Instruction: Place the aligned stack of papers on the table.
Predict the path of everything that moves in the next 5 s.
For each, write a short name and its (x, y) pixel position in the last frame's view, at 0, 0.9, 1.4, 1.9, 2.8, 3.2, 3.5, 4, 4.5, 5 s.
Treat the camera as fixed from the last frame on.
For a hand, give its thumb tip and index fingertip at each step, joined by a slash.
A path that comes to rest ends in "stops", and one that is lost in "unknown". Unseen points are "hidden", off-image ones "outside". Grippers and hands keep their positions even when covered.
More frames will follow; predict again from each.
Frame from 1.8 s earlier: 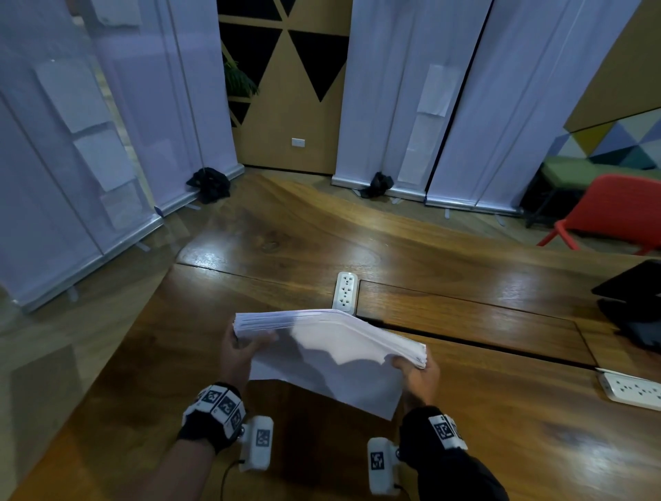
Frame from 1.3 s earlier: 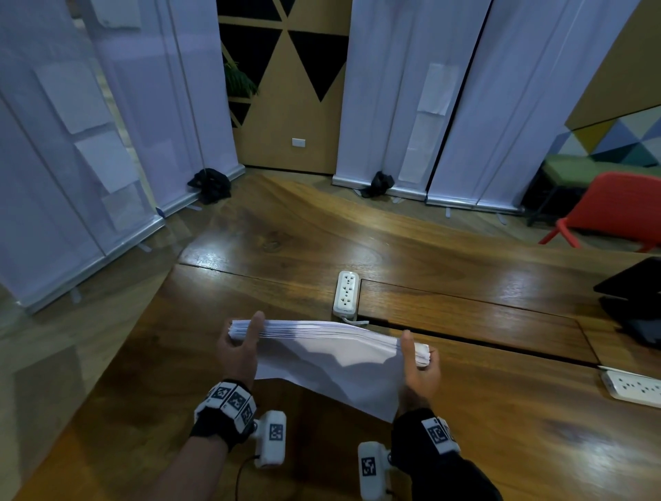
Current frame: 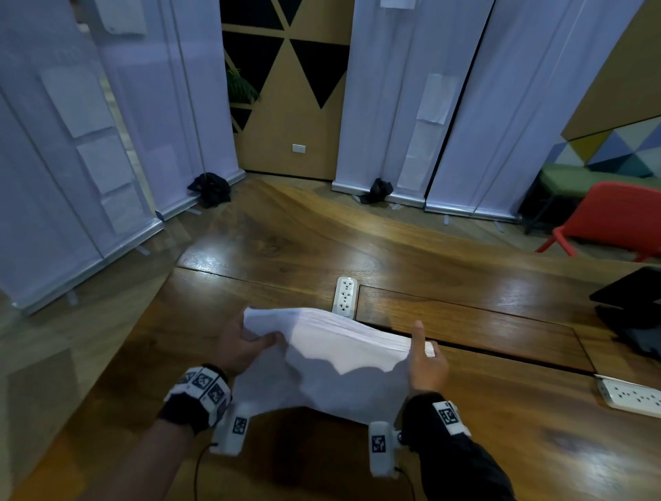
stack of white paper: (330, 364) (337, 345) (357, 331) (356, 345) stops
left hand: (286, 338)/(273, 322) (298, 285)/(276, 274) (321, 322)/(309, 304) (324, 348)/(315, 321) (321, 353)/(308, 328) (321, 327)/(308, 301) (317, 328)/(308, 308) (308, 287)/(305, 303) (309, 287)/(305, 301) (326, 335)/(317, 316)
right hand: (418, 322)/(422, 336) (370, 340)/(380, 324) (386, 353)/(396, 339) (382, 361)/(397, 348) (384, 357)/(393, 342) (406, 322)/(416, 315) (423, 312)/(414, 323) (420, 308)/(420, 320) (422, 319)/(424, 316) (387, 358)/(402, 336)

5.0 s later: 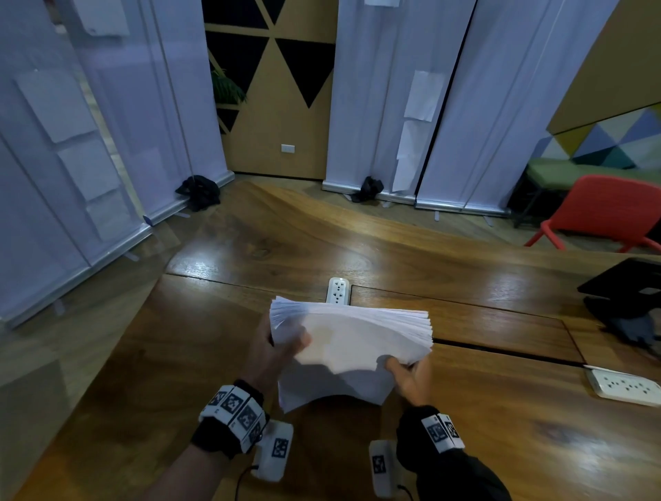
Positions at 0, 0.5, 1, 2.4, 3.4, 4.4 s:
stack of white paper: (346, 349) (342, 334) (338, 354) (327, 413) (329, 413) (334, 412)
left hand: (316, 340)/(307, 321) (314, 344)/(305, 316) (316, 362)/(297, 341) (303, 429)/(301, 423) (296, 441)/(292, 426) (296, 443)/(297, 419)
right hand: (379, 360)/(394, 337) (368, 351)/(387, 338) (366, 370)/(379, 360) (360, 444)/(357, 437) (362, 448)/(379, 428) (362, 456)/(361, 428)

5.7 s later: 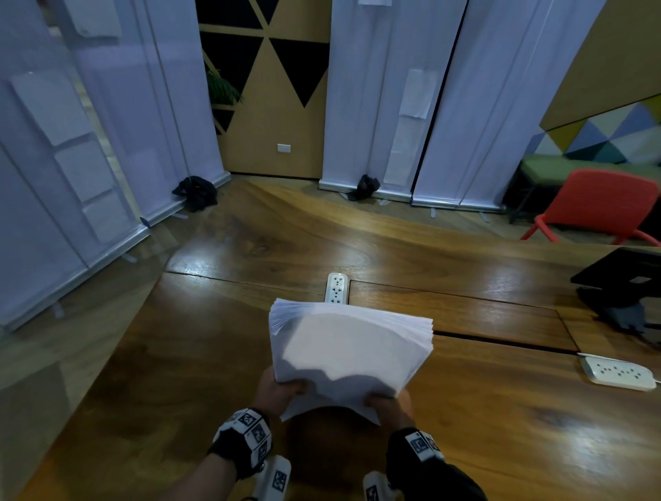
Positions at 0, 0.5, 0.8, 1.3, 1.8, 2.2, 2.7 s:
stack of white paper: (345, 358) (339, 362) (331, 404) stops
left hand: (307, 388)/(305, 371) (308, 399)/(305, 399) (304, 428)/(301, 424) (300, 400)/(282, 380) (289, 391)/(275, 374) stops
right hand: (365, 402)/(367, 395) (350, 435)/(363, 421) (357, 458)/(355, 460) (375, 422)/(367, 409) (377, 420)/(372, 415) (381, 419)/(376, 415) (380, 421)/(378, 418)

